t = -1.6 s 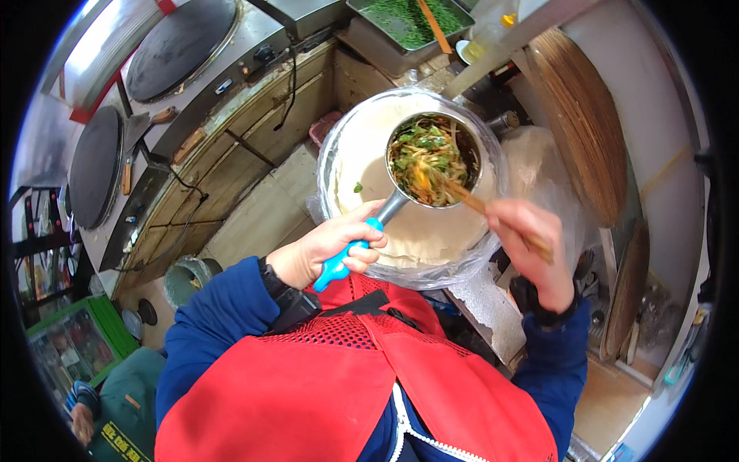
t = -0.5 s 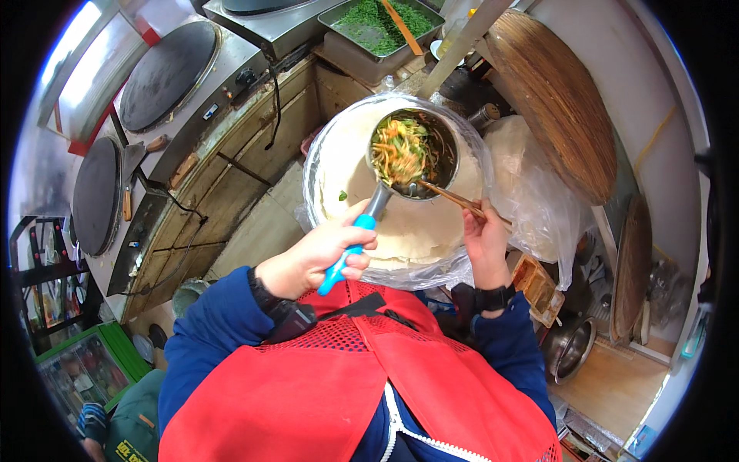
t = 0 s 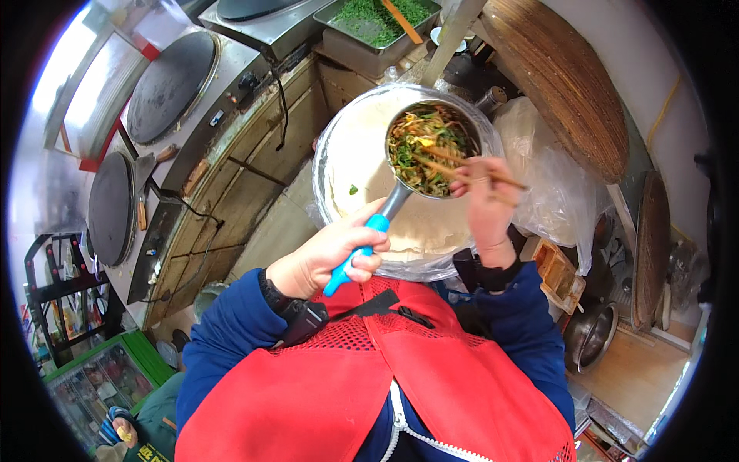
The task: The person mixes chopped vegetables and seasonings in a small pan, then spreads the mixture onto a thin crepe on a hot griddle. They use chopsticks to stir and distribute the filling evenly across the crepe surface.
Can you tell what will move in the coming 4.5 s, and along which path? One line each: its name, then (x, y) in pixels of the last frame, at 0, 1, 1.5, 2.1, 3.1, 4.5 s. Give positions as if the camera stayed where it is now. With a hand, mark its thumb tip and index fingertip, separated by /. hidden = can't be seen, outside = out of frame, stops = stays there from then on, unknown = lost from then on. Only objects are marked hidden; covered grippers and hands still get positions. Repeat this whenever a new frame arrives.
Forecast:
steel saucepan with blue handle: (432, 150) (426, 169) (412, 162) (405, 171) (404, 159) (430, 148)
pair of wooden chopsticks: (471, 173) (445, 147) (490, 199) (471, 210) (472, 202) (475, 169)
chopped vegetable filling: (427, 150) (422, 177) (403, 170) (405, 168) (400, 159) (423, 153)
left hand: (374, 248)/(388, 200) (369, 258)/(381, 217) (367, 258)/(371, 214) (374, 260)/(383, 212) (362, 257)/(378, 214) (365, 251)/(385, 209)
right hand: (481, 164)/(476, 167) (434, 160)/(431, 153) (502, 186)/(496, 191) (474, 190)/(470, 192) (468, 216)/(464, 208) (480, 181)/(476, 177)

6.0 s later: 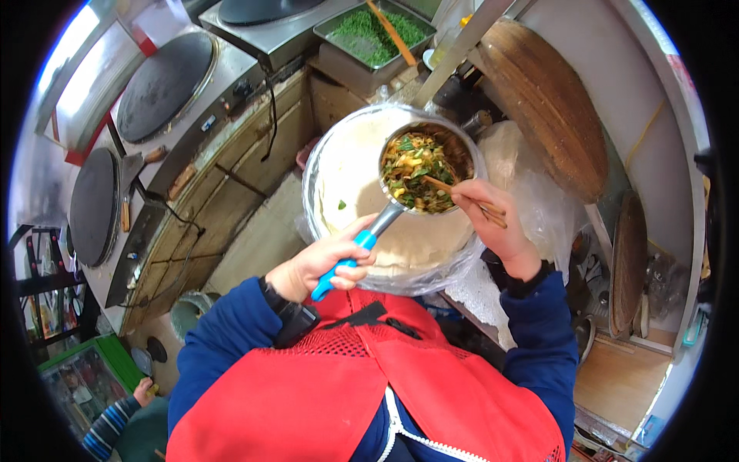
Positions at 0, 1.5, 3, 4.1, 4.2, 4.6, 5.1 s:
steel saucepan with blue handle: (427, 167) (421, 170) (415, 177) (401, 168) (412, 164) (401, 170) (407, 174)
pair of wooden chopsticks: (466, 201) (453, 194) (459, 192) (469, 205) (461, 219) (464, 211) (470, 217)
chopped vegetable filling: (419, 171) (419, 170) (413, 178) (396, 168) (399, 171) (395, 171) (403, 174)
right hand: (464, 218)/(464, 208) (472, 198)/(466, 200) (459, 195)/(460, 197) (464, 207)/(458, 205) (454, 221)/(446, 222) (453, 223)/(450, 216) (463, 221)/(460, 220)

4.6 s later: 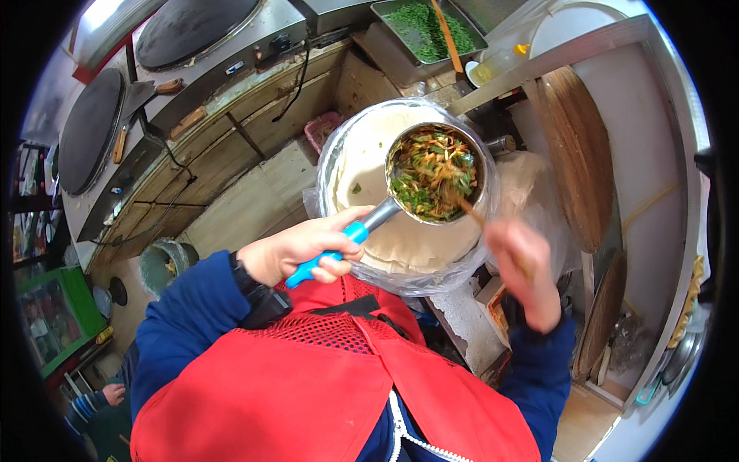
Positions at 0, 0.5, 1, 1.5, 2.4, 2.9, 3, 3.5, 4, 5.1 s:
steel saucepan with blue handle: (435, 173) (442, 179) (440, 161) (349, 84) (283, 110) (259, 136) (249, 141) (166, 112) (90, 97) (163, 5)
pair of wooden chopsticks: (490, 231) (494, 238) (459, 223) (348, 170) (292, 189) (283, 216) (276, 220) (194, 164) (105, 129) outside
thin white crepe: (398, 196) (398, 196) (398, 196) (413, 189) (411, 187) (412, 181) (419, 178) (362, 73) outside (186, 18)
chopped vegetable filling: (433, 173) (441, 179) (438, 161) (350, 83) (282, 108) (258, 134) (249, 140) (165, 113) (89, 97) (157, 1)
left hand: (366, 251)/(384, 214) (371, 259)/(391, 220) (354, 242)/(378, 202) (266, 213)/(287, 160) (219, 242)/(235, 187) (219, 284)/(224, 222) (215, 286)/(220, 227) (149, 232)/(159, 186) (76, 184)/(87, 156) (135, 61)/(151, 49)
right hand: (475, 239)/(477, 232) (485, 240)/(484, 239) (453, 237)/(461, 210) (402, 263)/(408, 241) (444, 230)/(444, 224) (460, 191)/(455, 192) (471, 194)/(468, 190) (464, 102)/(459, 90) outside (179, 4)/outside

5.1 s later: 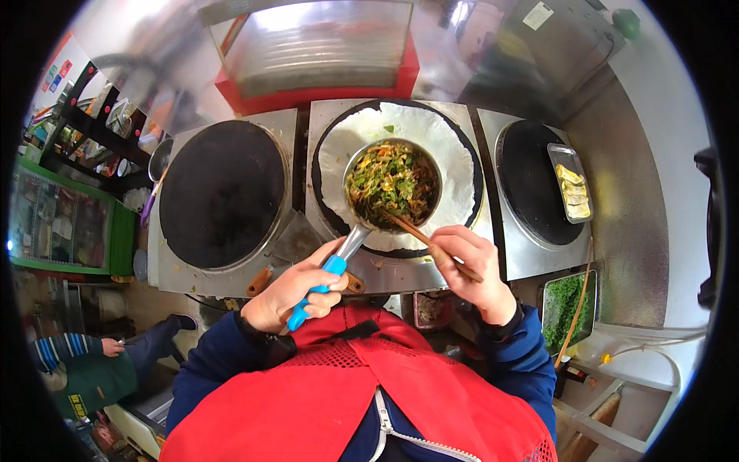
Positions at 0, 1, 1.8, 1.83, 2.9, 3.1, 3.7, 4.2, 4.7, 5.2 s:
steel saucepan with blue handle: (393, 186) (377, 162) (380, 154) (381, 151) (403, 167) (386, 155) (393, 166) (392, 172) (403, 157) (383, 144)
pair of wooden chopsticks: (434, 246) (450, 190) (453, 202) (451, 204) (425, 104) (461, 175) (455, 202) (471, 192) (470, 214) (473, 192)
chopped vegetable filling: (391, 185) (372, 161) (370, 160) (372, 157) (400, 166) (378, 158) (390, 166) (389, 172) (394, 158) (376, 144)
left hand: (340, 279)/(355, 241) (323, 256)/(346, 220) (346, 250)/(352, 211) (349, 249)/(355, 209) (353, 251)/(369, 218) (346, 243)/(355, 205) (358, 257)/(372, 221) (347, 259)/(364, 228) (344, 249)/(369, 214) (335, 239)/(350, 203)
right hand: (423, 246)/(421, 234) (441, 186)/(444, 183) (465, 189)/(463, 198) (465, 191)/(462, 200) (413, 97)/(421, 107) (469, 159)/(471, 171) (457, 185)/(455, 194) (463, 173)/(468, 185) (461, 205)/(460, 199) (488, 178)/(483, 185)

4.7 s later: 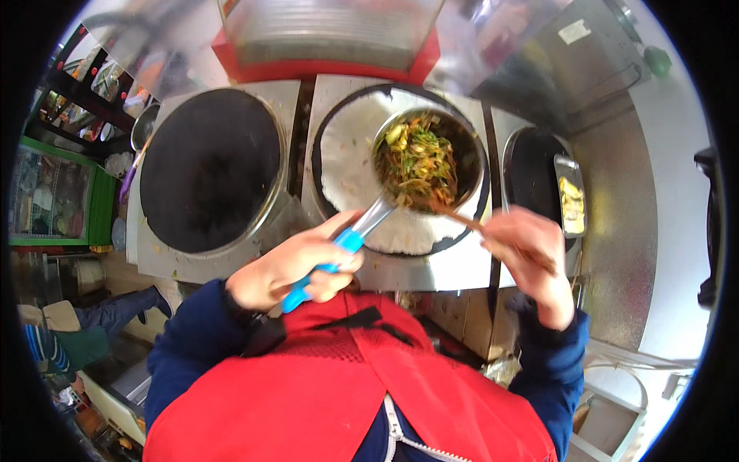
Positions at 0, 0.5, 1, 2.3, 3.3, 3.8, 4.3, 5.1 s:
steel saucepan with blue handle: (428, 162) (404, 141) (411, 107) (440, 87) (411, 106) (405, 113) (415, 121) (413, 107)
pair of wooden chopsticks: (491, 236) (496, 211) (461, 172) (479, 229) (492, 198) (461, 205) (484, 192) (474, 200)
chopped vegetable filling: (419, 163) (399, 142) (407, 111) (443, 184) stops
left hand: (355, 260)/(380, 217) (342, 244)/(357, 200) (386, 233)/(372, 178) (348, 212)/(354, 164) (347, 238)/(344, 174) (337, 241)/(333, 178) (340, 245)/(341, 185) (349, 241)/(344, 180)
right hand: (482, 224)/(483, 219) (514, 201)/(506, 206) (484, 168)/(474, 171) (467, 223)/(469, 223) (488, 174)/(487, 185) (447, 237)/(457, 225) (499, 200)/(494, 202) (507, 197)/(503, 203)

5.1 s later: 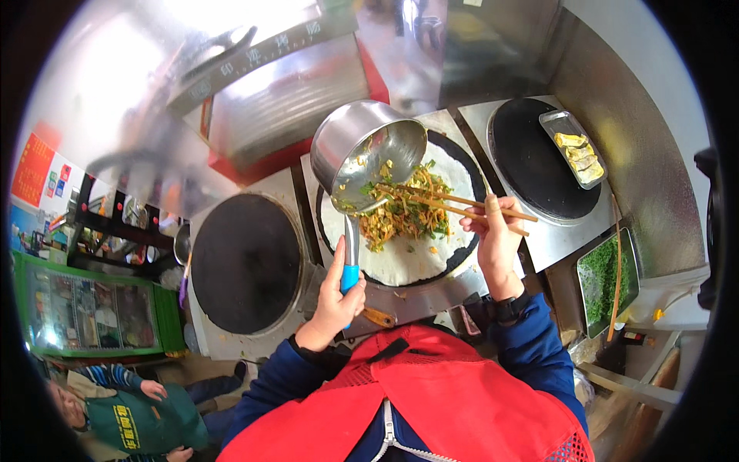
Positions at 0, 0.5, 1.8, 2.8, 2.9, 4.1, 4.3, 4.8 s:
steel saucepan with blue handle: (367, 155) (366, 154) (343, 157) (140, 357) (151, 359) (193, 303) stops
pair of wooden chopsticks: (458, 207) (458, 173) (441, 205) (462, 201) (461, 199) (421, 188) stops
chopped vegetable filling: (405, 208) (405, 208) (405, 208) (372, 222) (369, 222) (355, 221) (348, 221) (364, 214)
left hand: (362, 286)/(338, 239) (370, 284)/(345, 239) (346, 276)/(340, 232) (181, 359)/(177, 362) (183, 364)/(182, 365) (202, 353)/(196, 336) (199, 349)/(191, 330) (202, 353)/(186, 333)
right hand: (487, 188)/(487, 195) (495, 182)/(494, 185) (478, 190)/(476, 198) (491, 189)/(488, 196) (489, 187)/(488, 195) (430, 180)/(430, 180) (439, 187)/(440, 186) (432, 184)/(431, 186)

